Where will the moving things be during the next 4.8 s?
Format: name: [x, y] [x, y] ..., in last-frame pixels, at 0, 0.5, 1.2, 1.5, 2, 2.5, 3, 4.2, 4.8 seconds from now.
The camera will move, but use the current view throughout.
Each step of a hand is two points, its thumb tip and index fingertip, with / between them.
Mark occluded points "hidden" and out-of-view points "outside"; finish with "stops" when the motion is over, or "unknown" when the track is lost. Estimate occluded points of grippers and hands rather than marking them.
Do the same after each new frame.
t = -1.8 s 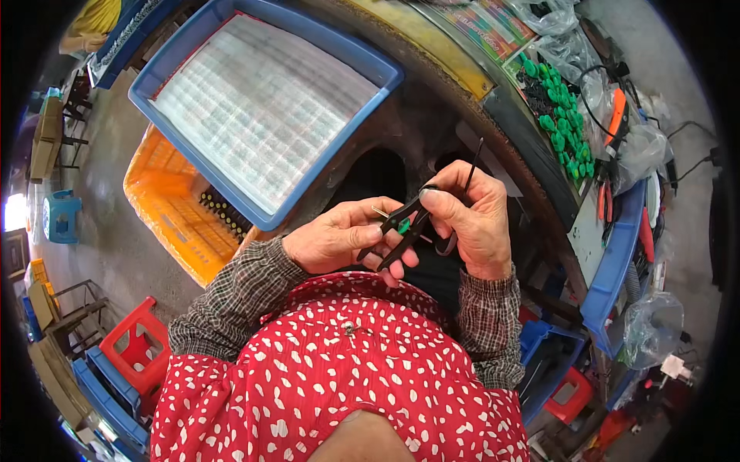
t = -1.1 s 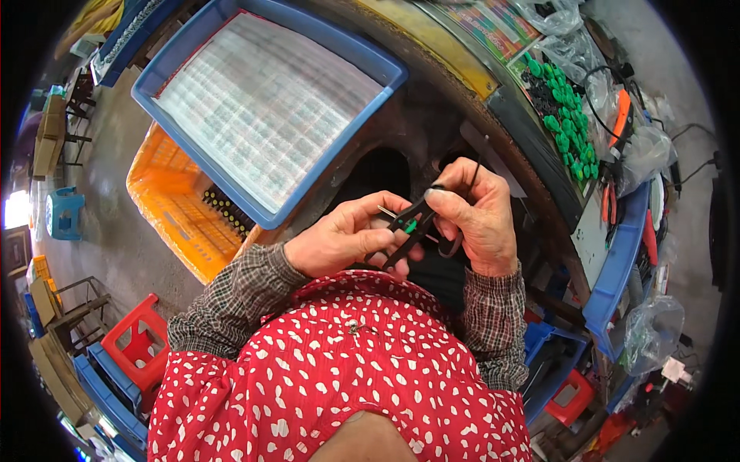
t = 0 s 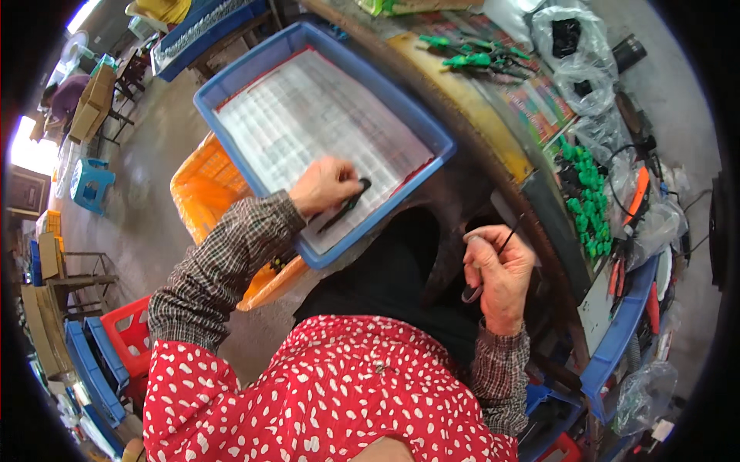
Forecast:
screwdriver with gray handle: [497, 254] [517, 259] [511, 251] [510, 265] [521, 285] [476, 298] [467, 305] [474, 300] [468, 301]
black drawing compass with green wheel: hidden hidden hidden [519, 86] [478, 257] [451, 269] [442, 275] [432, 263] [435, 265]
green plastic compass cap: hidden hidden hidden [480, 79] [450, 228] [457, 228] [449, 237] [438, 229] [439, 232]
left hand: [359, 187]/[351, 191] [393, 120]/[388, 110] [484, 69]/[479, 52] [490, 93]/[487, 79] [446, 254]/[464, 231] [454, 257]/[460, 246] [444, 260]/[452, 251] [430, 247]/[433, 238] [429, 251]/[432, 240]
right hand: [473, 240]/[469, 240] [498, 248]/[497, 238] [491, 256]/[491, 237] [500, 272]/[499, 256] [499, 272]/[517, 243] [455, 286]/[453, 280] [443, 298]/[436, 291] [463, 306]/[473, 269] [457, 306]/[467, 269]

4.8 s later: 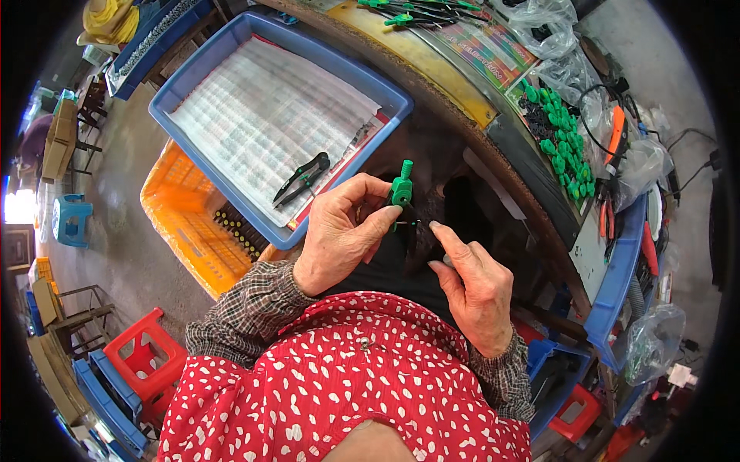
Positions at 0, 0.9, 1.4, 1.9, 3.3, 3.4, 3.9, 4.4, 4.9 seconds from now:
screwdriver with gray handle: [446, 258] [442, 256] [447, 264] [456, 248] [442, 234] [445, 241] [440, 245] stops
black drawing compass with green wheel: [404, 224] [376, 213] [375, 216] [374, 208] [368, 200] [366, 202] [367, 203] [365, 206] [361, 204]
green plastic compass cap: [402, 188] [405, 194] [409, 194] [402, 189] [393, 179] [392, 180] [395, 182] [393, 185] [389, 182]
left hand: [395, 210]/[396, 199] [393, 218]/[393, 198] [394, 219]/[395, 198] [387, 208]/[389, 196] [384, 196]/[380, 189] [383, 197]/[381, 190] [384, 200]/[383, 191] [382, 202]/[380, 195] [378, 198]/[378, 191]
right hand: [437, 266]/[439, 223] [437, 267]/[438, 226] [439, 276]/[439, 253] [453, 258]/[451, 227] [450, 246]/[453, 221] [446, 249]/[452, 222] [435, 258]/[433, 230] [437, 258]/[443, 236] [438, 257]/[442, 236]

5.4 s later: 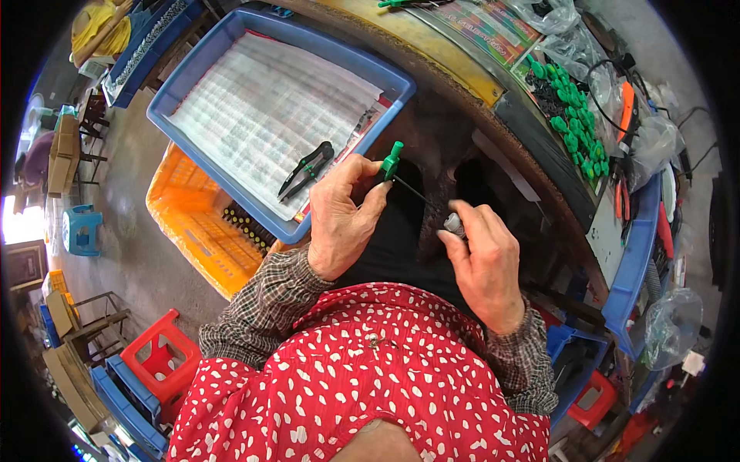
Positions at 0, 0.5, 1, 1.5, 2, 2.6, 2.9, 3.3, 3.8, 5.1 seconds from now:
black drawing compass with green wheel: [367, 187] [365, 186] [369, 186] [371, 188] [372, 187] [372, 185] [372, 187] [368, 187] [368, 187] [408, 220]
green plastic compass cap: [391, 163] [389, 161] [392, 163] [393, 165] [394, 163] [393, 162] [394, 164] [392, 163] [390, 163] [403, 181]
left hand: [384, 188]/[377, 178] [383, 182]/[379, 176] [385, 182]/[381, 177] [388, 186]/[384, 179] [389, 184]/[385, 177] [390, 182]/[383, 176] [388, 184]/[383, 177] [386, 184]/[381, 175] [386, 184]/[381, 175] [398, 200]/[395, 192]
right hand: [451, 237]/[456, 209] [459, 215]/[464, 199] [461, 214]/[466, 198] [464, 219]/[466, 203] [467, 216]/[468, 193] [463, 220]/[465, 196] [461, 218]/[462, 198] [455, 222]/[453, 201] [452, 225]/[456, 202] [414, 240]/[423, 240]

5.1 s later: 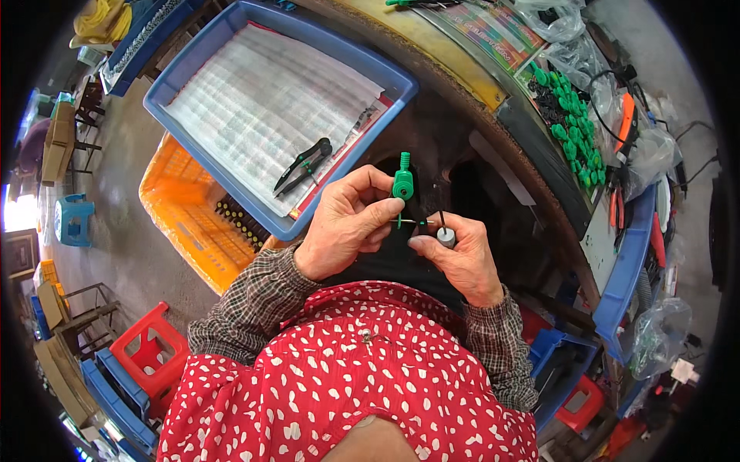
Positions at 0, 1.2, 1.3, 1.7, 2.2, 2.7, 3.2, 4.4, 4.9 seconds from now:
screwdriver with gray handle: [445, 236] [450, 231] [452, 234] [447, 223] [445, 217] [449, 236] [446, 238] [454, 224] [450, 221]
black drawing compass with green wheel: [406, 221] [405, 219] [408, 214] [401, 206] [393, 206] [395, 188] [393, 188] [357, 187] [357, 186]
green plastic compass cap: [404, 181] [401, 184] [402, 183] [411, 190] [414, 192] [385, 164] [387, 167] [382, 162] [381, 161]
left hand: [397, 201]/[395, 192] [400, 210]/[399, 197] [398, 205]/[397, 194] [401, 210]/[396, 200] [402, 209]/[401, 192] [383, 189]/[382, 176] [384, 193]/[380, 181] [372, 185]/[370, 168] [376, 186]/[371, 169]
right hand: [412, 240]/[420, 240] [420, 239]/[433, 205] [424, 236]/[439, 204] [420, 218]/[431, 205] [417, 211]/[428, 201] [446, 249]/[445, 214] [443, 249]/[442, 213] [454, 228]/[469, 207] [451, 221]/[465, 202]

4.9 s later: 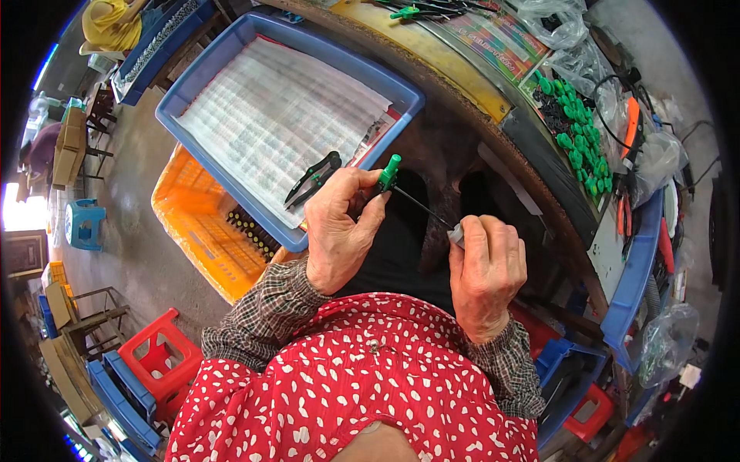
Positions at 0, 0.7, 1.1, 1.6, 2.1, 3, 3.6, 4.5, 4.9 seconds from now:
screwdriver with gray handle: [456, 233] [455, 232] [460, 229] [461, 230] [468, 232] [544, 164] [573, 107] [484, 237] [512, 235]
black drawing compass with green wheel: [365, 199] [364, 198] [369, 197] [375, 194] [403, 202] [416, 210] [423, 223] [418, 253] [404, 252]
green plastic compass cap: [388, 174] [387, 173] [392, 174] [395, 171] [397, 179] [409, 187] [419, 198] [450, 241] [473, 225]
left hand: [383, 199]/[378, 182] [382, 198]/[377, 182] [385, 197]/[380, 181] [388, 193]/[385, 182] [396, 202]/[393, 195] [407, 208]/[405, 200] [411, 218]/[412, 209] [435, 272]/[434, 231] [419, 255]/[412, 225]
right hand: [457, 233]/[470, 214] [451, 244]/[462, 215] [460, 236]/[469, 210] [455, 237]/[465, 213] [451, 235]/[463, 221] [526, 163]/[535, 159] [564, 107]/[572, 104] [457, 251]/[463, 228] [474, 236]/[490, 221]

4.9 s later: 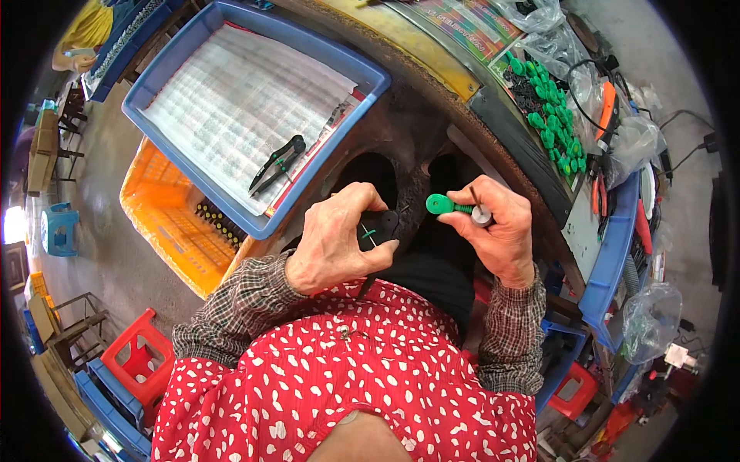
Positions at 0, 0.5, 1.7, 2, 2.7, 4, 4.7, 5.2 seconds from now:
screwdriver with gray handle: [481, 214] [571, 137] [437, 236] [450, 216] [434, 240] [428, 239] [427, 229] [450, 197]
black drawing compass with green wheel: [370, 234] [383, 227] [396, 217] [394, 214] [395, 225] [396, 218] [397, 214] [394, 204]
green plastic compass cap: [441, 204] [546, 116] hidden hidden hidden hidden hidden hidden
left hand: [386, 237]/[377, 207] [396, 238]/[386, 209] [394, 214]/[391, 199] [397, 227]/[397, 211] [390, 216]/[392, 209] [390, 202]/[391, 189] [392, 200]/[392, 188] [396, 215]/[394, 201]
right hand: [442, 216]/[457, 200] [547, 127]/[557, 120] [402, 241]/[408, 221] [412, 215]/[418, 198] [400, 240]/[415, 238] [393, 231]/[405, 239] [391, 233]/[403, 203] [411, 194]/[415, 188]

